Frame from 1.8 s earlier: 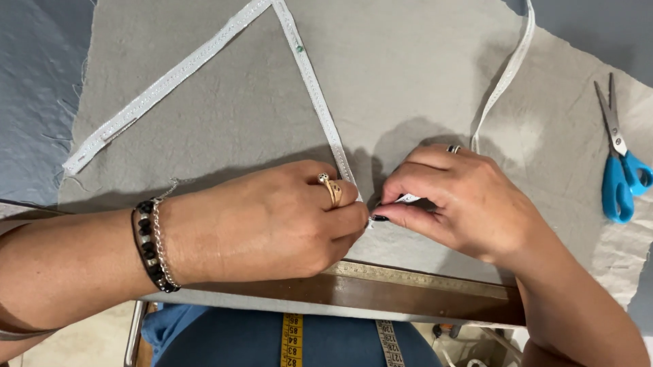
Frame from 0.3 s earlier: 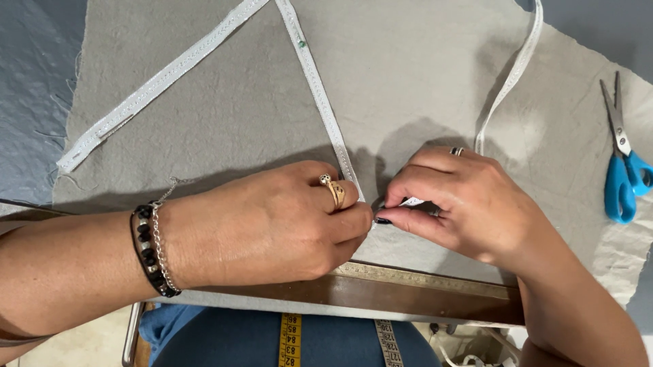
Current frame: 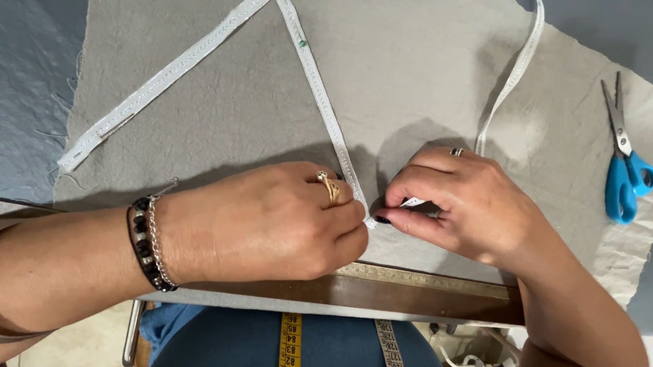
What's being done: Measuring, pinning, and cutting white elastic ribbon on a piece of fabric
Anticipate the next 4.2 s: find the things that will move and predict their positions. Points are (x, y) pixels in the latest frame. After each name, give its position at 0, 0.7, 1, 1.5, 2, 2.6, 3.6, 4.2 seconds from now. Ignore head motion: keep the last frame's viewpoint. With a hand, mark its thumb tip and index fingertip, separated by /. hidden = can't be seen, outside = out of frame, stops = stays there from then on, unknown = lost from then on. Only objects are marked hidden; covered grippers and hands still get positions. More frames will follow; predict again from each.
blue-handled scissors: (623, 152) (623, 152) (623, 152) (623, 152) (618, 203) (618, 211) (309, 288) (317, 275)
long white elastic ribbon: (488, 120) (498, 97) (498, 97) (498, 97) (498, 97) (498, 97) (498, 69) (501, 68)
left hand: (343, 216)/(325, 235) (333, 216)/(311, 240) (337, 230)/(325, 250) (320, 200)/(304, 237) (342, 192)/(350, 221) (362, 194)/(360, 211) (351, 142)/(356, 116) (365, 153)/(365, 121)
right hand: (384, 213)/(392, 201) (493, 116)/(515, 76) (617, 167)/(599, 152) (628, 212)/(627, 186) (623, 213)/(632, 177) (616, 220)/(631, 198) (387, 274)/(375, 240) (387, 270)/(372, 236)

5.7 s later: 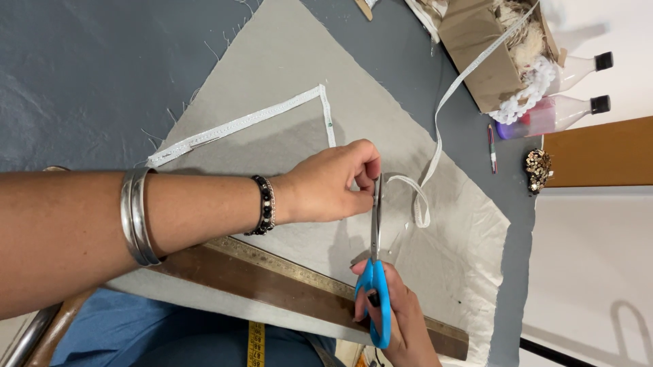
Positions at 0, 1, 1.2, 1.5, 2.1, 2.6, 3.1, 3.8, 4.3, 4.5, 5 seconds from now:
blue-handled scissors: (374, 260) (459, 250) (498, 255) (482, 249) stops
long white elastic ribbon: (434, 163) (437, 173) (437, 173) (437, 173) (437, 173) (437, 173) (446, 166) (458, 188) (461, 190) (467, 180) (449, 194)
left hand: (371, 198)/(372, 180) (363, 218)/(378, 204) (362, 212)/(386, 220) (347, 213)/(349, 218) (347, 245)/(338, 246) (345, 243)/(341, 245) (370, 211)/(387, 235) (429, 229)/(435, 222) (417, 226)/(424, 222) (404, 226)/(406, 226) (385, 229)/(389, 236)
right hand: (370, 296)/(354, 269) (450, 278)/(460, 251) (494, 282)/(506, 258) (500, 269)/(501, 251) (385, 245)/(372, 244) (411, 231)/(402, 221) (427, 190)/(433, 185) (461, 210)/(460, 216) (472, 206)/(466, 211) (477, 185)/(472, 194) (458, 207)/(444, 184)

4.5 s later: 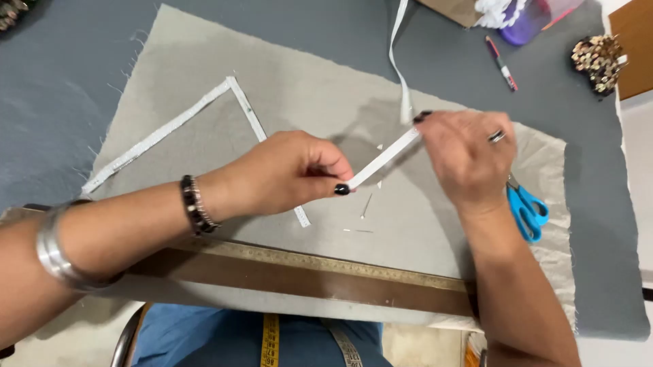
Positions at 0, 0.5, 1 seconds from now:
long white elastic ribbon: (406, 112) (383, 135) (382, 129)
left hand: (341, 186)/(346, 186) (325, 195)/(329, 201) (306, 202)/(298, 203)
right hand: (424, 113)/(425, 126) (386, 145)/(368, 126) (329, 192)/(325, 193)

